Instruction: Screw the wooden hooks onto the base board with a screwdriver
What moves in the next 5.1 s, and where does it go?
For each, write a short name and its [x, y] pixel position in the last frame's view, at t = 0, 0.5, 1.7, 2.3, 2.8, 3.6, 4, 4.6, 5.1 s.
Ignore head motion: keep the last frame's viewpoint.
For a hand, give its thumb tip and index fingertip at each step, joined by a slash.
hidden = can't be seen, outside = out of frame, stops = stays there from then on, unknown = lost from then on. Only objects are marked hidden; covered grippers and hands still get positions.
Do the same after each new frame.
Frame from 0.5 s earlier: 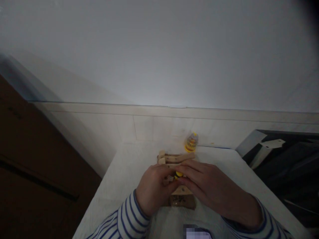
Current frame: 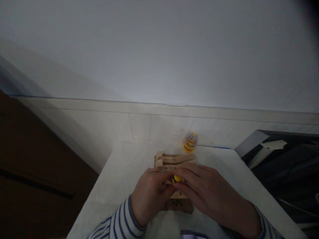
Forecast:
yellow and black screwdriver: [177, 179] [179, 183] [173, 189] [177, 193] stops
left hand: [176, 186]/[181, 179] [177, 189]/[184, 183] [176, 196]/[178, 193] [179, 200]/[179, 197] [180, 202]/[182, 204] [180, 204]/[178, 201] [179, 203]/[182, 203] [176, 200]/[175, 202] [177, 201]/[179, 202]
right hand: [177, 184]/[173, 179] [178, 188]/[176, 184] [173, 197]/[170, 190] [182, 203]/[168, 189] [178, 204]/[172, 194] [181, 207]/[170, 195] [177, 205]/[173, 195] [178, 207]/[167, 187] [180, 205]/[172, 194]

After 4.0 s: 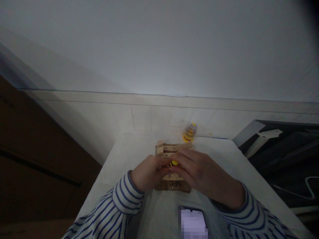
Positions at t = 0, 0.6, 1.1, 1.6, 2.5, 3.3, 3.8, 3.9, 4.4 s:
yellow and black screwdriver: [174, 163] [174, 162] [175, 164] [175, 163] [174, 163] [174, 164] [175, 164] [175, 165] [175, 183]
left hand: [175, 170]/[178, 171] [173, 169]/[172, 171] [174, 169]/[175, 171] [176, 170]/[178, 171] [174, 169]/[174, 170] [173, 171]/[174, 170] [176, 171]/[171, 174] [176, 172]/[171, 175] [175, 191]/[174, 189]
right hand: [173, 168]/[170, 163] [174, 170]/[165, 156] [176, 169]/[169, 162] [174, 168]/[169, 163] [175, 168]/[165, 160] [173, 169]/[166, 163] [173, 169]/[167, 163] [174, 171]/[168, 164] [176, 193]/[167, 186]

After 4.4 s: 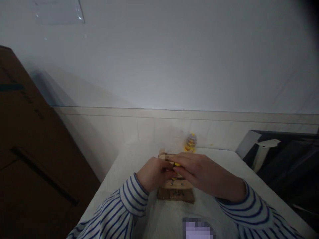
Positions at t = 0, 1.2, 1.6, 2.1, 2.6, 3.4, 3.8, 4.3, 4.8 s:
right hand: [177, 168]/[170, 166] [176, 171]/[170, 168] [174, 170]/[171, 168] [174, 169]/[165, 164] [175, 169]/[171, 167] [174, 168]/[165, 163] [174, 169]/[169, 166] [174, 169]/[169, 165] [175, 169]/[166, 162]

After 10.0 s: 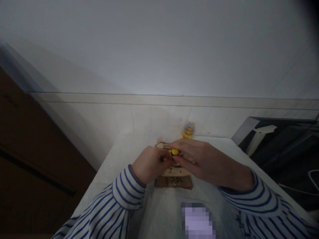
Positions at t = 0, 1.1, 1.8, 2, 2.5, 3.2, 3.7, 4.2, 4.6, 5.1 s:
left hand: [176, 161]/[171, 165] [176, 162]/[173, 163] [176, 162]/[176, 165] [177, 162]/[178, 163] [178, 163]/[174, 165] [176, 163]/[176, 164] [176, 163]/[178, 166] [177, 162]/[172, 166] [177, 162]/[177, 164] [178, 162]/[179, 164]
right hand: [176, 159]/[165, 150] [175, 159]/[168, 154] [176, 159]/[168, 154] [176, 159]/[169, 154] [176, 160]/[169, 154] [178, 159]/[170, 156] [176, 161]/[172, 157] [176, 162]/[167, 151] [177, 159]/[168, 154] [176, 160]/[172, 157]

